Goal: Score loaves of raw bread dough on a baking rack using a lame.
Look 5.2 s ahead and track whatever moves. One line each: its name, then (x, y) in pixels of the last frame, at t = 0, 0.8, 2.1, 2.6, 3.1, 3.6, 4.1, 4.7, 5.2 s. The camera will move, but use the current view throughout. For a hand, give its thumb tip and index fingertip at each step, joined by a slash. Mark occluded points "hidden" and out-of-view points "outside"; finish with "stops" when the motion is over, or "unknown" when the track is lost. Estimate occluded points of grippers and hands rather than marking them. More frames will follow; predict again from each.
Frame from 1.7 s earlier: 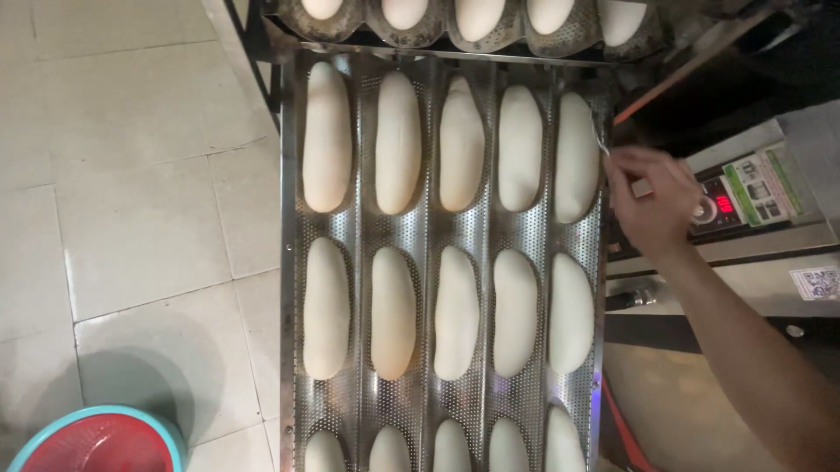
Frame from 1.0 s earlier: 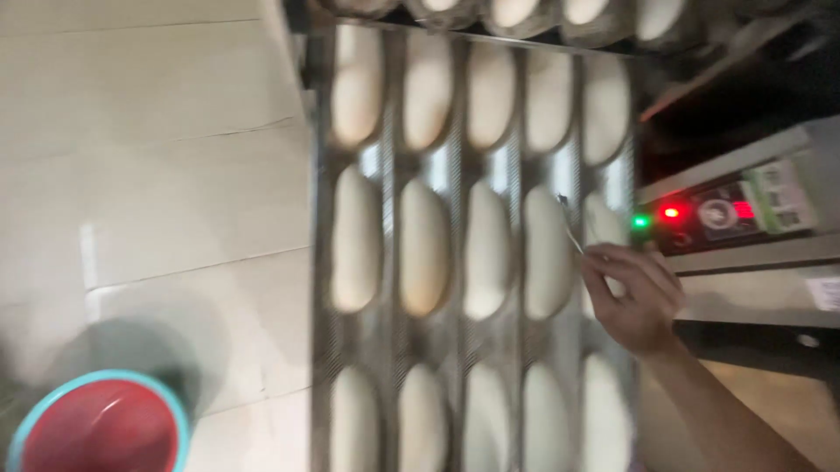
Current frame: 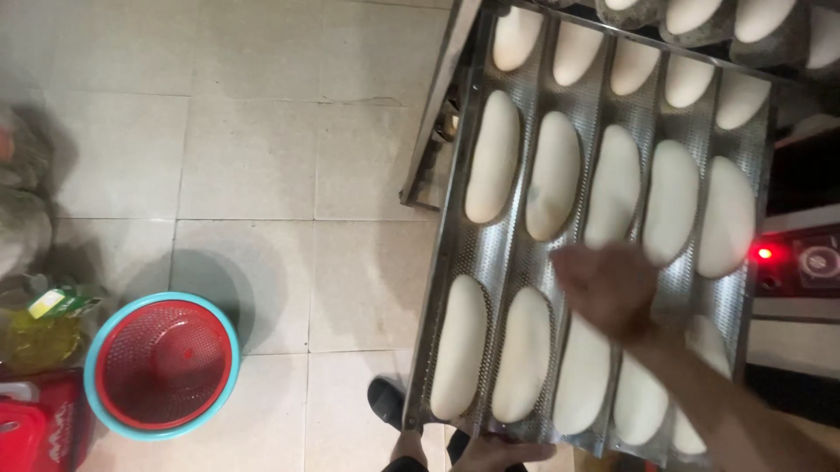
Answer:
thin metal bread lame: (545, 223) (621, 195) hidden (725, 197) (640, 260) (517, 179) (546, 253) (554, 307) (622, 211)
perforated metal tray of dough loaves: (597, 236) (586, 239) (555, 222) (540, 221) (549, 179) (615, 175) (607, 161) (606, 164) (591, 173)
left hand: (547, 450)/(533, 391) (533, 449)/(513, 401) (496, 427)/(480, 393) (480, 426)/(467, 374) (508, 371)/(492, 337) (571, 323)/(567, 310) (561, 307)/(556, 288) (560, 325)/(549, 314) (555, 327)/(545, 302)
right hand: (549, 251)/(560, 252) (623, 233)/(629, 233) (669, 323)/(671, 321) (720, 234)/(729, 232) (653, 295)/(664, 298) (518, 208)/(529, 212) (558, 305)/(571, 304) (566, 345)/(572, 346) (624, 241)/(632, 241)

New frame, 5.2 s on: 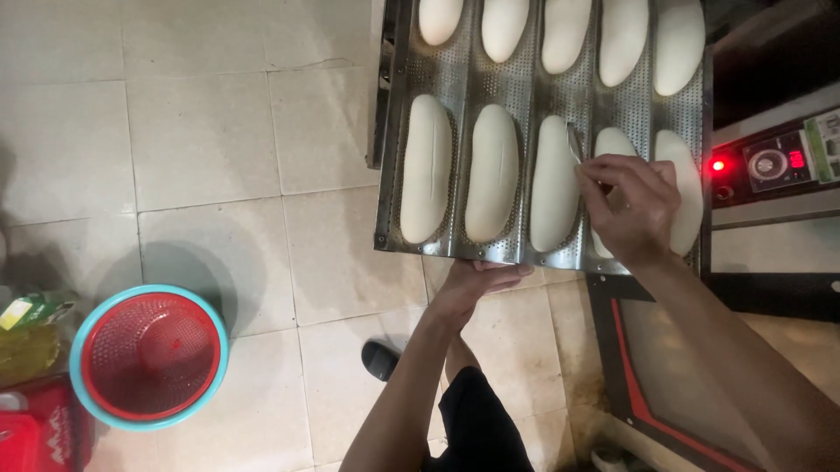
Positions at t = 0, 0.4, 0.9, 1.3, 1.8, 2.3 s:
thin metal bread lame: (575, 147) (602, 158) (634, 172) (691, 213) (696, 185) (702, 234)
perforated metal tray of dough loaves: (545, 111) (546, 106) (542, 111) (544, 114) (537, 112) (530, 60)
left hand: (524, 273)/(515, 250) (519, 268)/(517, 253) (514, 262)/(507, 247) (509, 262)/(507, 249) (505, 256)/(498, 240) (490, 179)/(491, 171)
right hand: (580, 178)/(588, 177) (610, 309)/(617, 303) (638, 215)/(644, 216) (712, 257)/(715, 262) (704, 229)/(707, 232) (730, 278)/(740, 277)

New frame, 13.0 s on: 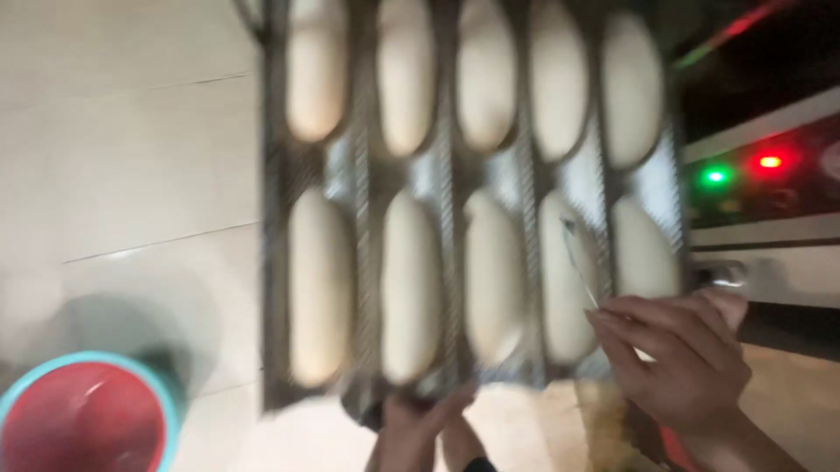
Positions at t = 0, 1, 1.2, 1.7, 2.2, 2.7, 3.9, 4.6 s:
thin metal bread lame: (579, 265) (405, 386) (414, 228) (450, 389) (496, 219) (577, 207) (628, 360) (586, 261)
perforated metal tray of dough loaves: (472, 184) (503, 170) (481, 178) (479, 180) (468, 185) (459, 170) (427, 160) (410, 54)
left hand: (461, 401)/(444, 364) (483, 346)/(451, 290) (473, 352)/(462, 304) (466, 360)/(446, 301) (458, 361)/(438, 308) (456, 347)/(436, 306) (425, 325)/(430, 311) (373, 65)/(389, 56)
right hand: (592, 311)/(604, 317) (418, 389)/(422, 374) (432, 282)/(443, 278) (460, 404)/(473, 395) (513, 273)/(522, 272) (592, 242)/(606, 244) (665, 428)/(672, 407) (614, 297)/(625, 294)

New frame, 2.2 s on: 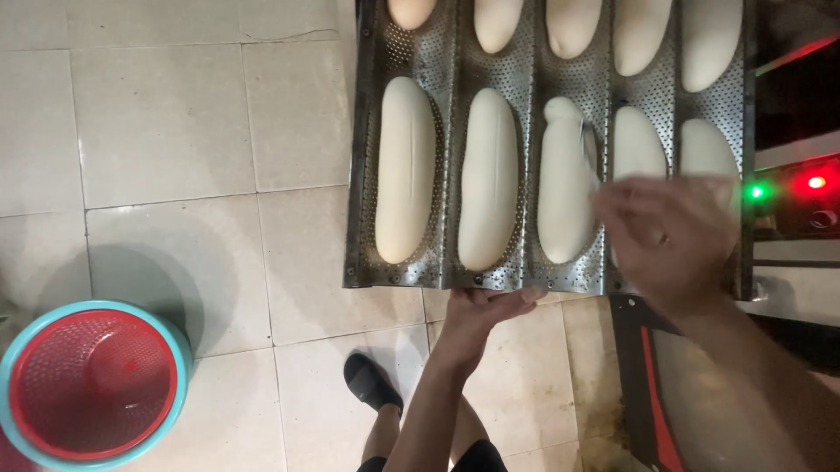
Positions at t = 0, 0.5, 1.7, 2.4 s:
thin metal bread lame: (587, 155) (677, 144) (690, 312) (661, 210)
perforated metal tray of dough loaves: (554, 125) (543, 111) (510, 100) outside
left hand: (527, 294)/(500, 250) (525, 283)/(498, 249) (495, 260)/(493, 252) outside
right hand: (596, 209)/(607, 209) (687, 179)/(703, 181) (725, 375)/(734, 355) (688, 246)/(702, 242)

